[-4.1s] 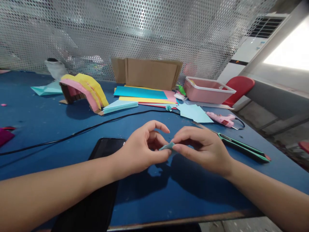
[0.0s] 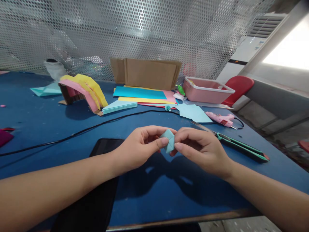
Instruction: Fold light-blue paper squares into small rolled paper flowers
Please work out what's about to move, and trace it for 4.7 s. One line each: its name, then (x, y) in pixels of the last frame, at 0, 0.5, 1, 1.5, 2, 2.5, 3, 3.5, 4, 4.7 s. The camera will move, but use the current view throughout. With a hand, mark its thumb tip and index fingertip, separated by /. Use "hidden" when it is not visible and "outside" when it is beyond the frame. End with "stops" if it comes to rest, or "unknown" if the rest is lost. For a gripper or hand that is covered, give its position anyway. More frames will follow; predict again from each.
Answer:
small folded light-blue paper: (168, 140) (168, 140) (167, 137) (163, 149) (157, 149) (157, 149) (157, 149) (157, 149) (159, 149) (168, 138)
left hand: (173, 140)/(181, 135) (172, 140)/(181, 134) (171, 135)/(176, 131) (163, 151)/(171, 141) (170, 145)/(172, 146) (170, 150)/(162, 155) (170, 149)/(161, 156) (153, 130)/(149, 135) (159, 156)/(157, 145) (178, 149)/(169, 138)
right hand: (175, 145)/(175, 150) (176, 144)/(176, 145) (180, 143)/(180, 145) (175, 144)/(182, 146) (175, 145)/(183, 152) (172, 149)/(180, 156) (171, 148)/(179, 154) (174, 140)/(177, 139) (167, 146)/(167, 150) (171, 141)/(175, 147)

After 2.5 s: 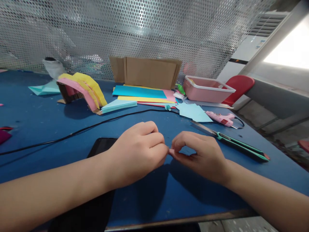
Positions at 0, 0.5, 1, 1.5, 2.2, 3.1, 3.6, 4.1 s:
small folded light-blue paper: (156, 149) (156, 149) (156, 149) (158, 149) (167, 137) (172, 146) (172, 146) (170, 141)
left hand: (170, 150)/(161, 156) (169, 149)/(160, 157) (152, 129)/(148, 135) (158, 156)/(156, 144) (178, 149)/(168, 138) (177, 146)/(171, 143) (178, 147)/(171, 145) (166, 142)/(167, 143)
right hand: (171, 150)/(179, 156) (171, 148)/(179, 154) (174, 140)/(177, 139) (166, 146)/(166, 150) (170, 140)/(175, 147) (179, 148)/(177, 151) (177, 149)/(176, 151) (176, 147)/(178, 151)

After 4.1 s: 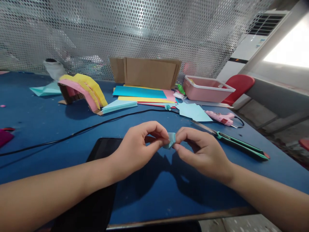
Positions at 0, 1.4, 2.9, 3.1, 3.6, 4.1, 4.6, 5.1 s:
small folded light-blue paper: (170, 140) (167, 142) (168, 139) (169, 136) (169, 134) (170, 138) stops
left hand: (166, 141)/(167, 142) (164, 149)/(172, 141) (163, 145)/(170, 138) (165, 144)/(166, 136) (163, 140)/(164, 134) (166, 147)/(167, 137) (167, 144)/(167, 134) (173, 149)/(170, 132)
right hand: (176, 146)/(177, 150) (175, 148)/(172, 152) (180, 144)/(168, 149) (176, 145)/(170, 144) (177, 144)/(170, 130) (181, 143)/(173, 147) (176, 142)/(172, 146) (175, 143)/(175, 148)

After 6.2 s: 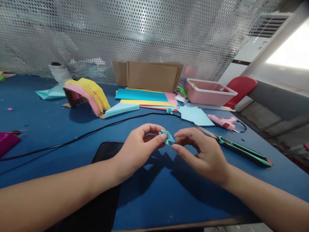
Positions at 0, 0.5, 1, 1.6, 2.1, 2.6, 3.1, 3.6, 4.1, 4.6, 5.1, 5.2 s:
small folded light-blue paper: (168, 137) (170, 141) (175, 140) (174, 138) (174, 141) (176, 143) (178, 143) (177, 147) (175, 144) (176, 141) (180, 146) (178, 142)
left hand: (169, 133)/(164, 131) (168, 151)/(168, 152) (173, 146)/(168, 143) (169, 143)/(169, 140) (171, 145)/(170, 139) (172, 146)/(174, 139) (183, 150)/(176, 142) (181, 148)/(181, 142) (183, 154)/(175, 137) (182, 145)/(176, 143) (185, 149)/(181, 152) (181, 144)/(177, 147)
right hand: (175, 145)/(176, 140) (177, 150)/(175, 137) (180, 144)/(180, 131) (181, 145)/(176, 134) (180, 146)/(175, 148) (183, 145)/(179, 148) (183, 148)/(185, 146) (183, 146)/(182, 134) (180, 148)/(180, 146) (179, 148)/(181, 145) (184, 149)/(186, 150) (182, 143)/(181, 145)

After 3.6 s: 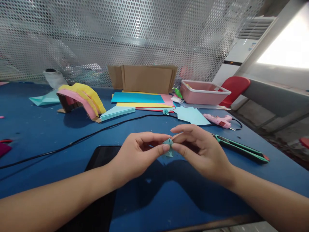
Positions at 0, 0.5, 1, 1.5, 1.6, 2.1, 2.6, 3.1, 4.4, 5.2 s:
small folded light-blue paper: (168, 147) (166, 145) (167, 141) (171, 146) (169, 142) (168, 144) (165, 144) (165, 145) (171, 145) (170, 155)
left hand: (171, 148)/(172, 142) (175, 154)/(167, 137) (172, 145)/(168, 143) (175, 148)/(171, 151) (172, 143)/(168, 147) (174, 148)/(168, 141) (171, 149)/(164, 138) (168, 148)/(167, 148) (170, 149)/(167, 145) (172, 153)/(163, 136)
right hand: (174, 146)/(172, 134) (171, 148)/(172, 146) (170, 148)/(172, 145) (174, 148)/(177, 150) (173, 143)/(172, 145) (176, 143)/(171, 148) (170, 147)/(172, 152) (170, 147)/(172, 154) (165, 157)/(172, 154) (175, 150)/(172, 153)

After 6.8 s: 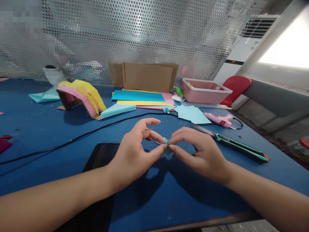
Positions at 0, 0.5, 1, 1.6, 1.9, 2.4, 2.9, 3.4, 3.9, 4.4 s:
small folded light-blue paper: (168, 144) (167, 148) (169, 139) (164, 137) (164, 139) (171, 135) (174, 143) (175, 147) (162, 144) (175, 144)
left hand: (167, 145)/(159, 124) (166, 155)/(162, 144) (167, 137)/(168, 135) (168, 136)/(167, 131) (169, 142)/(169, 133) (173, 154)/(174, 127) (171, 148)/(179, 140) (165, 159)/(185, 160) (171, 137)/(170, 139) (174, 146)/(178, 137)
right hand: (173, 146)/(172, 148) (170, 150)/(173, 157) (183, 144)/(177, 148) (174, 145)/(169, 146) (173, 144)/(166, 146) (179, 139)/(174, 144) (176, 145)/(179, 146) (168, 149)/(172, 146) (172, 147)/(166, 152) (174, 144)/(184, 153)

